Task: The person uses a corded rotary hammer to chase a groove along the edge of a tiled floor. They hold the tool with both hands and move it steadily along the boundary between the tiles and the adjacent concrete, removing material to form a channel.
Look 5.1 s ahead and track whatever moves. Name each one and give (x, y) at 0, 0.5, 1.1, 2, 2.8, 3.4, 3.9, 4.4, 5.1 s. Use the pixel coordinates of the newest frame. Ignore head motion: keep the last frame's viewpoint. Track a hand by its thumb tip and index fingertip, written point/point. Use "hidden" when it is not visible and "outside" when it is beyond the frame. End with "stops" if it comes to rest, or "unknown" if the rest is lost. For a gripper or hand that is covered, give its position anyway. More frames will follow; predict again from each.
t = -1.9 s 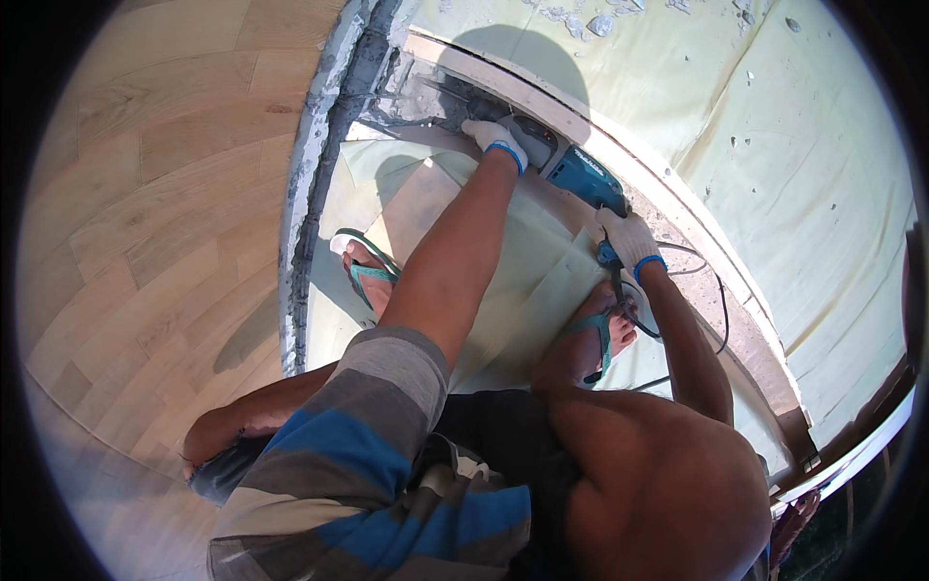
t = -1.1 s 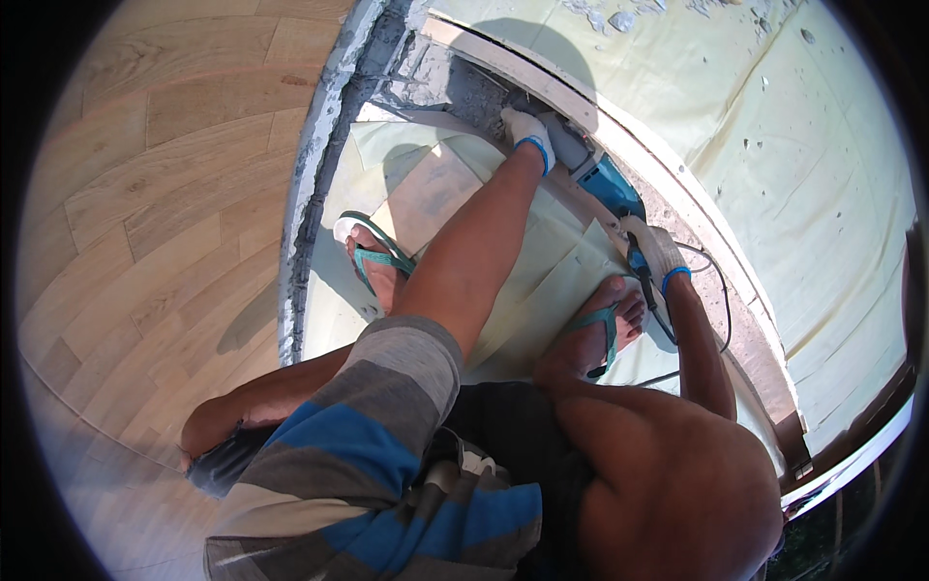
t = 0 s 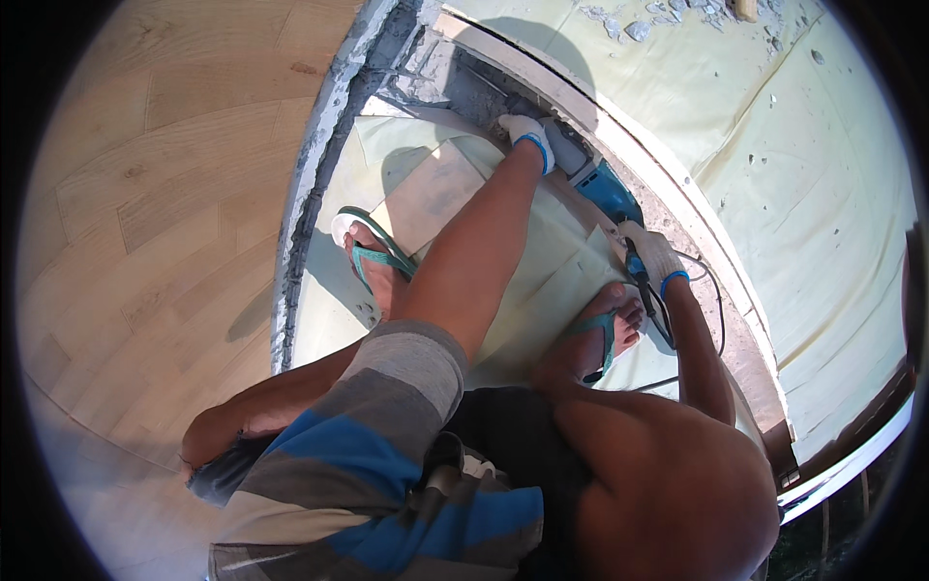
blue and grey corded rotary hammer: (595, 180) (594, 181) (595, 176) (588, 177) (596, 177) (578, 169) (583, 169) (616, 192) (589, 169)
left hand: (549, 160)/(532, 143) (545, 160)/(532, 140) (553, 156)/(537, 133) (518, 104)/(533, 115) (553, 144)/(533, 130) (538, 143)/(523, 126) (538, 145)/(517, 129) (532, 140)/(512, 119) (535, 135)/(517, 122)
right hand: (623, 245)/(621, 230) (617, 240)/(619, 234) (619, 228)/(622, 237) (620, 246)/(616, 230) (622, 239)/(618, 229) (611, 225)/(619, 230) (611, 219)/(622, 218) (614, 232)/(609, 220) (613, 229)/(607, 218)

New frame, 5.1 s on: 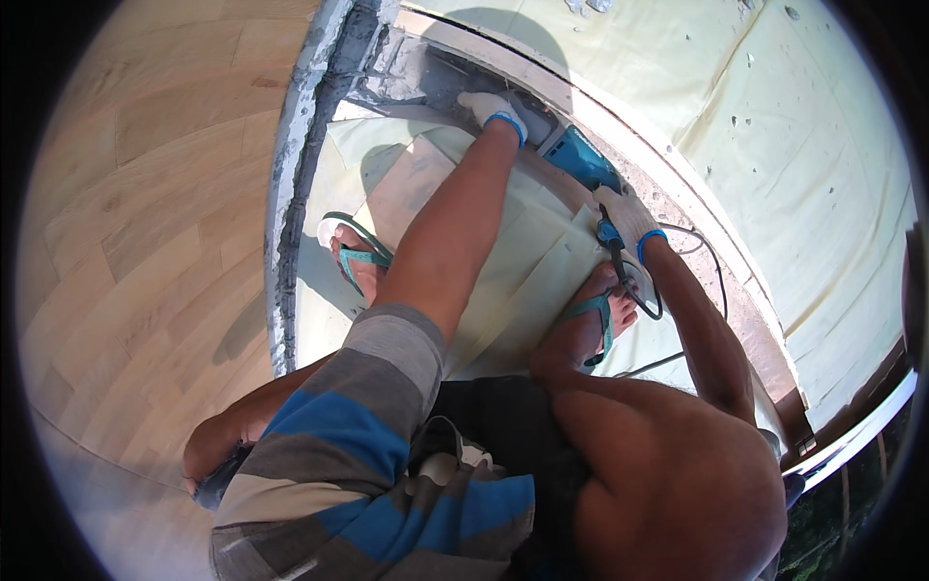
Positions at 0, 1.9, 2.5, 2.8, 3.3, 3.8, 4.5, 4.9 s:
left hand: (509, 121)/(490, 111) (509, 150)/(488, 133) (505, 142)/(487, 126) (500, 140)/(480, 126) (495, 142)/(473, 125) (510, 141)/(492, 125) (516, 123)/(502, 118) (496, 138)/(485, 127)

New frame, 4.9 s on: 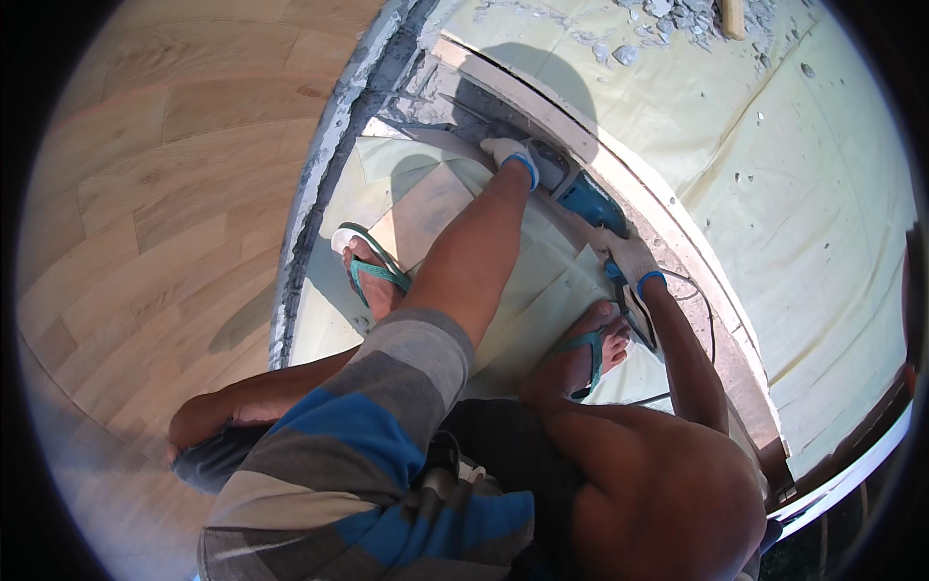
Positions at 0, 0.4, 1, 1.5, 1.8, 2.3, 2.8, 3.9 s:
blue and grey corded rotary hammer: (579, 193) (582, 189) (573, 189) (603, 201) (592, 195) (600, 194) (586, 186) (600, 199)
left hand: (525, 170)/(517, 157) (526, 171)/(514, 156) (521, 169)/(507, 153) (537, 180)/(524, 160) (541, 175)/(527, 158) (540, 172)/(526, 158) (535, 175)/(521, 155) (546, 178)/(535, 166)
right hand: (606, 235)/(615, 236) (607, 232)/(613, 242) (601, 231)/(624, 236) (614, 237)/(620, 248) (614, 235)/(620, 244) (613, 229)/(623, 237) (607, 234)/(616, 245) (623, 241)/(630, 249)

